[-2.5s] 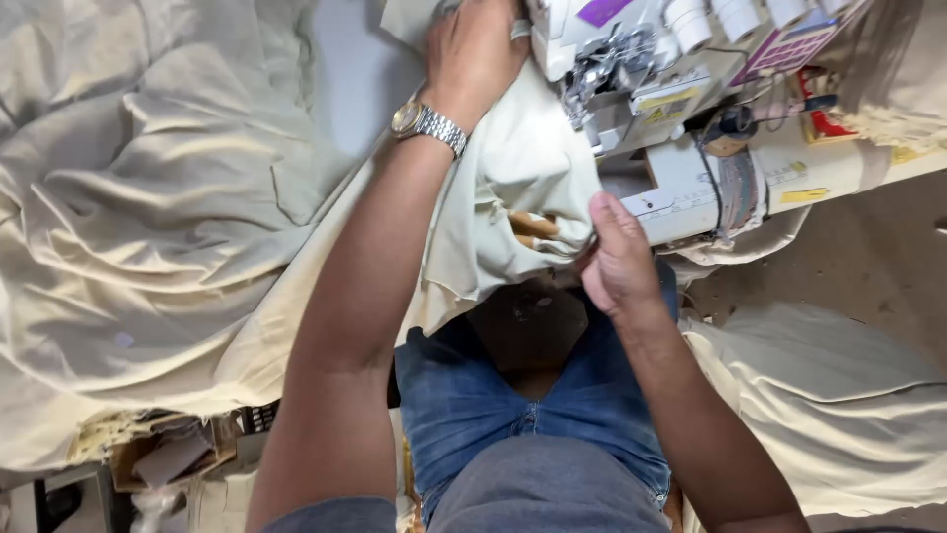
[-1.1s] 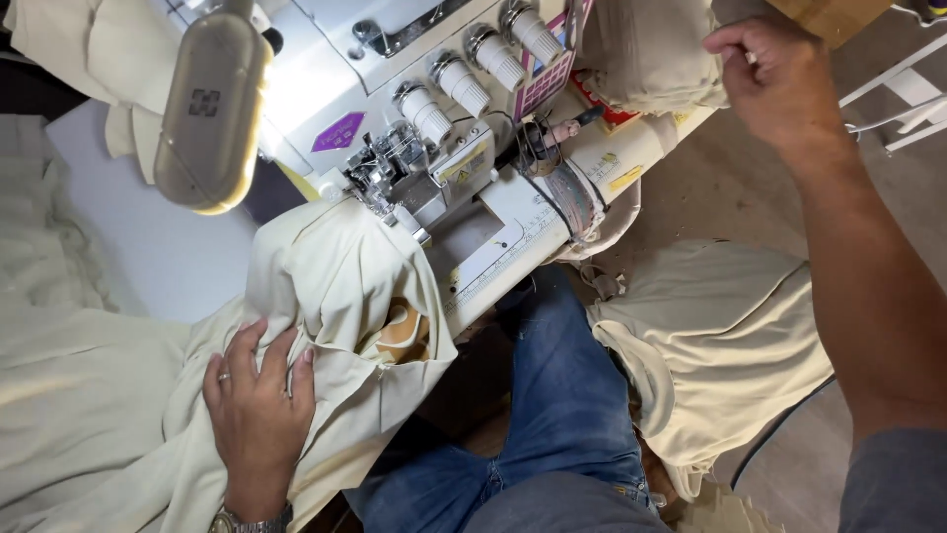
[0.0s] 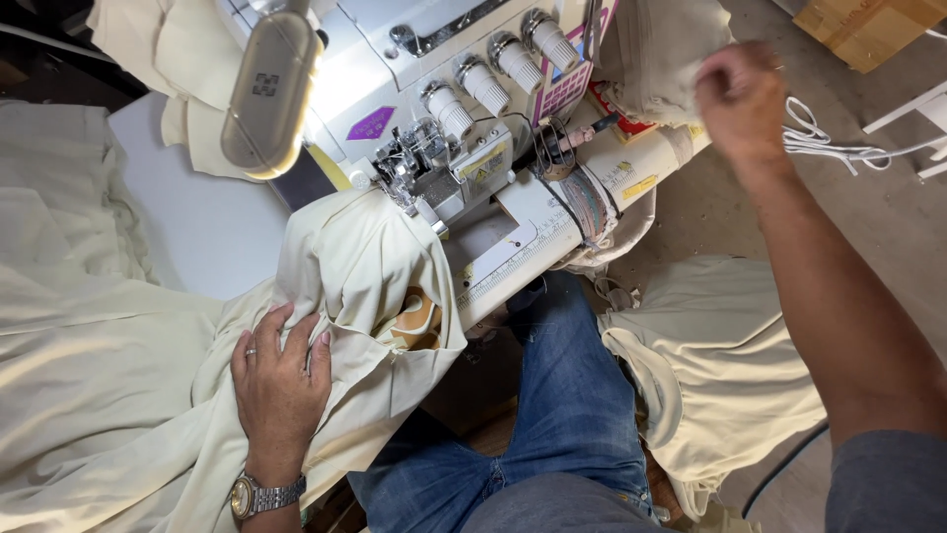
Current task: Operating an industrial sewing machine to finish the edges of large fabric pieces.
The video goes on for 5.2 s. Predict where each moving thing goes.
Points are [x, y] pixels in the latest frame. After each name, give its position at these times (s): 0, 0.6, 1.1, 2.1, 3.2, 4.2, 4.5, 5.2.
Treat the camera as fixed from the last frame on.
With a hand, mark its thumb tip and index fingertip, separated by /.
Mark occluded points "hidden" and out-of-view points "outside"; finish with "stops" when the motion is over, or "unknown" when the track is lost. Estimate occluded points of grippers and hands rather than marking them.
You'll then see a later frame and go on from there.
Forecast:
cream T-shirt with brown print: [318, 318] [256, 390] [256, 390] [256, 390] [256, 390] [352, 379] [365, 363] [331, 358]
cream collar band: [695, 92] [488, 428] [479, 299] [476, 368] [449, 375] [408, 257] [423, 255] [400, 256]
left hand: [321, 337]/[314, 317] [486, 378]/[485, 354] [415, 303]/[407, 275] [455, 353]/[457, 344] [416, 385]/[393, 391] [365, 231]/[364, 238] [379, 230]/[371, 232] [285, 227]/[282, 204]
right hand: [712, 75]/[698, 77] [488, 376]/[477, 370] [466, 278]/[458, 286] [477, 329]/[487, 320] [489, 355]/[499, 353] [454, 276]/[452, 286] [461, 274]/[479, 266] [458, 295]/[466, 267]

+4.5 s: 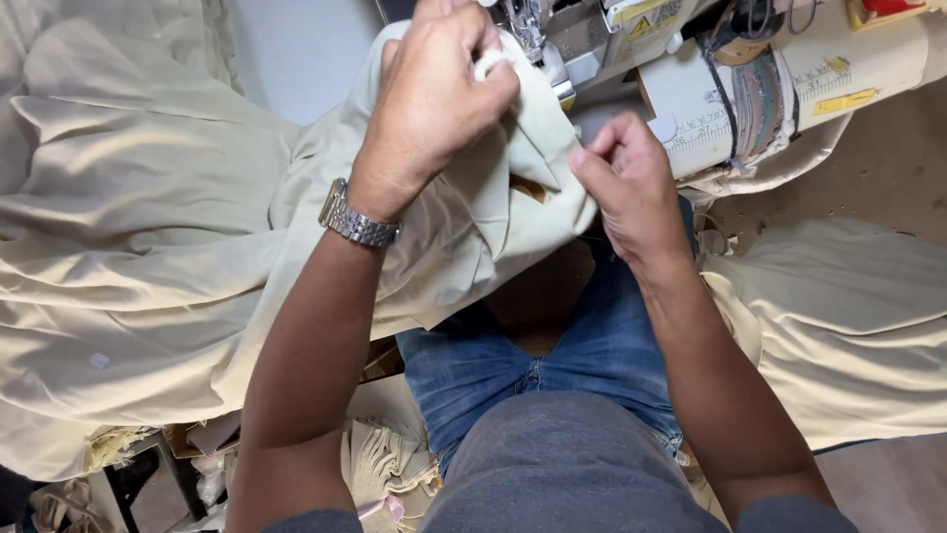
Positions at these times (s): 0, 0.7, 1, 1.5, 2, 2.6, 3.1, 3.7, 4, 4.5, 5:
cream T-shirt with brown print: [444, 230] [409, 213] [376, 269] [297, 152] [297, 152] [297, 152] [297, 152] [297, 152] [402, 134] [313, 179] [385, 161]
cream collar band: [536, 118] [512, 111] [504, 154] [558, 229] [543, 188] [497, 255] [585, 268] [540, 263] [478, 254] [392, 248] [443, 222]
left hand: [492, 71]/[483, 71] [383, 36]/[385, 2] [381, 93]/[406, 47] [516, 176]/[535, 190] [509, 229]/[498, 230] [414, 264]/[397, 271] [503, 195]/[501, 168] [468, 383]/[500, 368] [453, 412]/[396, 438] [347, 380]/[284, 403] [378, 394]/[353, 398]
right hand: [573, 155]/[598, 150] [568, 178]/[592, 144] [495, 234]/[515, 253] [621, 218]/[611, 206] [573, 213]/[607, 230] [513, 301]/[516, 288] [667, 410]/[608, 391] [579, 364]/[571, 348] [599, 283]/[585, 212] [459, 257]/[467, 250] [491, 146]/[507, 140]

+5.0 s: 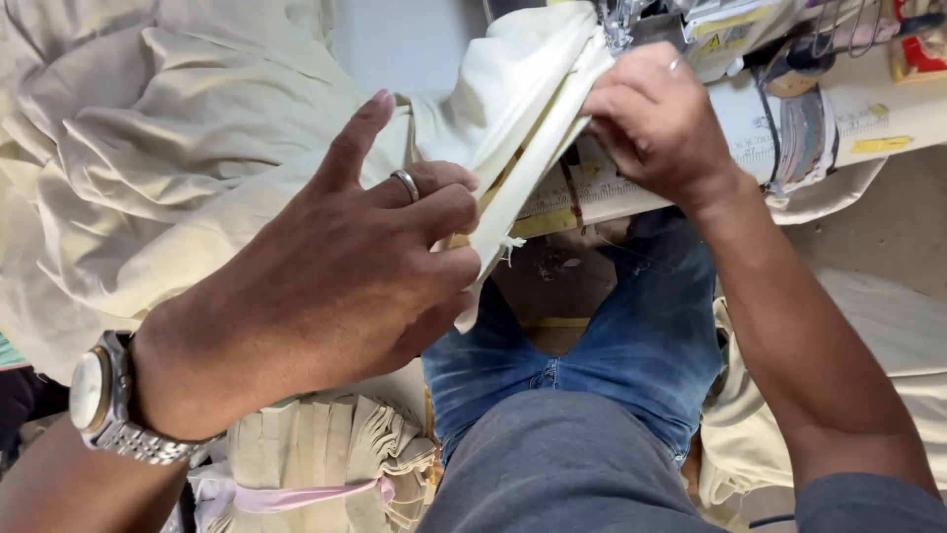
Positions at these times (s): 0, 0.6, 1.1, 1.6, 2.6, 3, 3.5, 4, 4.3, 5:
cream T-shirt with brown print: [473, 118] [481, 116] [471, 118] [475, 124] [467, 147] [498, 178] [484, 134] [472, 127] [480, 129] [509, 113]
cream collar band: [533, 163] [537, 169] [545, 142] [536, 182] [595, 69] [617, 68] [644, 93] [623, 68] [615, 82] [596, 110]
left hand: [461, 294]/[439, 293] [508, 321]/[456, 324] [489, 275]/[439, 300] [487, 286]/[446, 302] [546, 40]/[489, 32] [584, 99]/[555, 50] [646, 188]/[643, 183] [643, 156]/[634, 145] outside [418, 219]/[504, 225]
right hand: [576, 114]/[588, 113] [544, 215]/[556, 181] [511, 230]/[517, 213] [557, 186]/[564, 171] [620, 124]/[613, 132] [619, 118]/[614, 122] [666, 128]/[638, 94] [659, 154]/[624, 118] [624, 271]/[605, 237] [528, 235]/[535, 209]

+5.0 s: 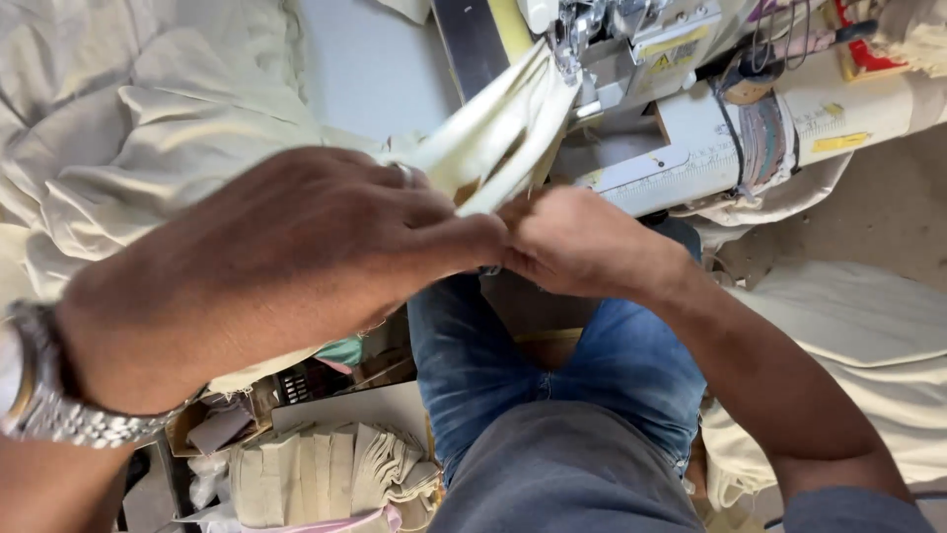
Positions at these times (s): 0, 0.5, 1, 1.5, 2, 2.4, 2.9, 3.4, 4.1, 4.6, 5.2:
cream T-shirt with brown print: [466, 141] [459, 174] [432, 185] [472, 167] [490, 184] [505, 189] [515, 164] [428, 106] [325, 194] [385, 206] [905, 278]
cream collar band: [530, 141] [519, 199] [548, 147] [557, 153] [585, 156] [580, 114] [571, 100] [578, 113] hidden hidden hidden
left hand: [375, 255]/[456, 255] [481, 379]/[494, 382] [357, 126]/[312, 121] [430, 297]/[379, 310] [450, 250]/[430, 280] [483, 143]/[448, 166] [465, 114]/[446, 127] [550, 148]/[554, 133] [475, 45]/[521, 12] [573, 228]/[589, 183] [868, 241]/[871, 206]
right hand: [493, 258]/[497, 231] [548, 180]/[563, 176] [577, 174]/[594, 145] [557, 199]/[564, 186] [604, 216]/[600, 221] [587, 164]/[576, 170] [576, 139]/[565, 142] [580, 188]/[573, 191] [562, 130]/[550, 109] [604, 232]/[656, 131] unknown

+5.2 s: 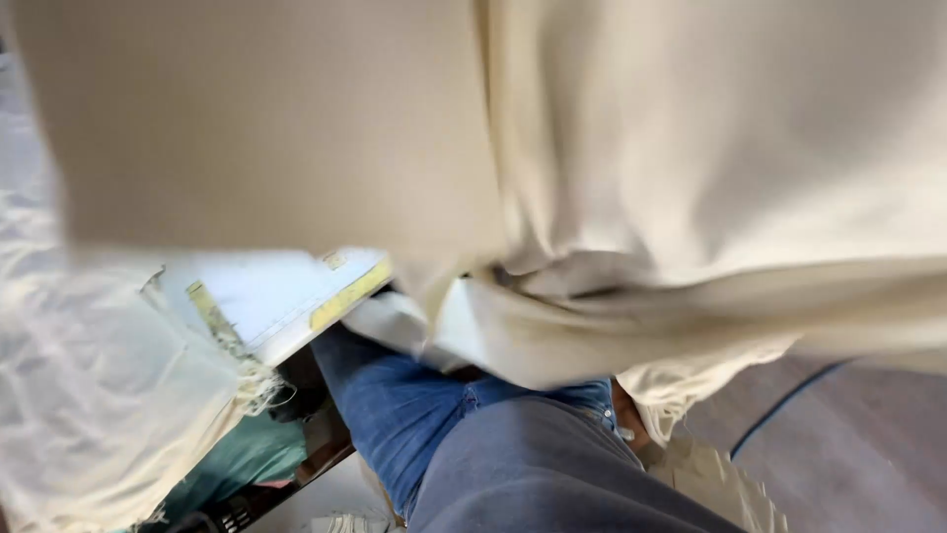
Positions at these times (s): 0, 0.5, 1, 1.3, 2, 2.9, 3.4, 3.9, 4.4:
cream T-shirt with brown print: [547, 178] [900, 183] [653, 251] stops
cream T-shirt with brown print: [104, 385] [104, 385] [104, 385] [104, 385] [117, 404] [156, 279] [320, 308] [345, 222] [335, 218]
left hand: [540, 167]/[540, 147] [672, 173]/[690, 161] [534, 285]/[557, 270] [444, 364]/[446, 353] outside [2, 278]/[4, 190] [229, 224]/[247, 207] unknown

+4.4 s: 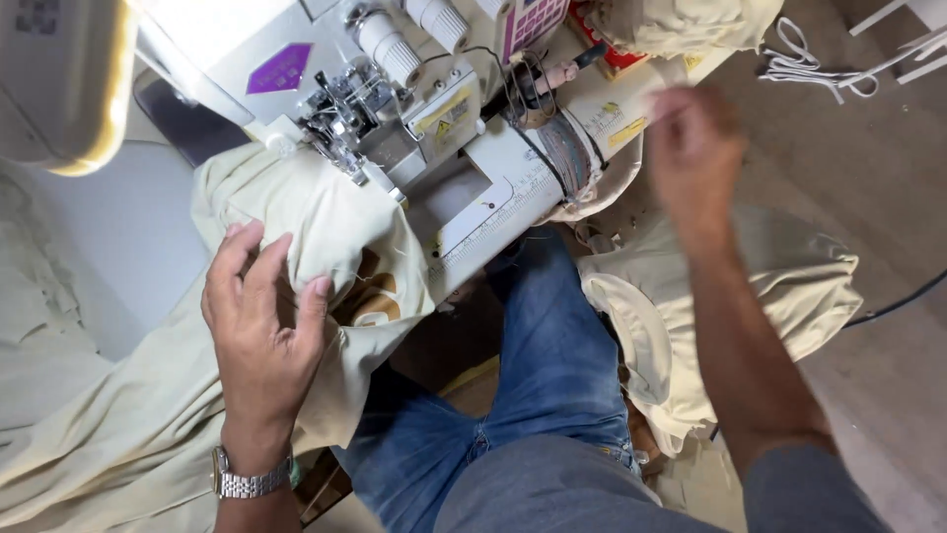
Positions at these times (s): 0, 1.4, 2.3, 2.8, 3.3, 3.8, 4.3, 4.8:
cream T-shirt with brown print: [318, 296] [225, 379] [223, 402] [223, 402] [223, 402] [223, 402] [334, 340] [339, 325]
cream collar band: [663, 81] [428, 353] [428, 364] [455, 378] [433, 354] [429, 359] [366, 227] [368, 211]
left hand: [318, 277]/[287, 241] [380, 285]/[324, 222] [381, 363]/[379, 362] [431, 391]/[416, 365] [386, 366]/[378, 369] [381, 361]/[349, 382] [289, 190]/[288, 206] unknown
right hand: [652, 121]/[639, 105] [423, 327]/[424, 327] [470, 327]/[483, 302] [478, 358]/[481, 342] [457, 353]/[473, 327] [461, 316]/[477, 302] [413, 226]/[427, 249] [402, 214]/[418, 204]

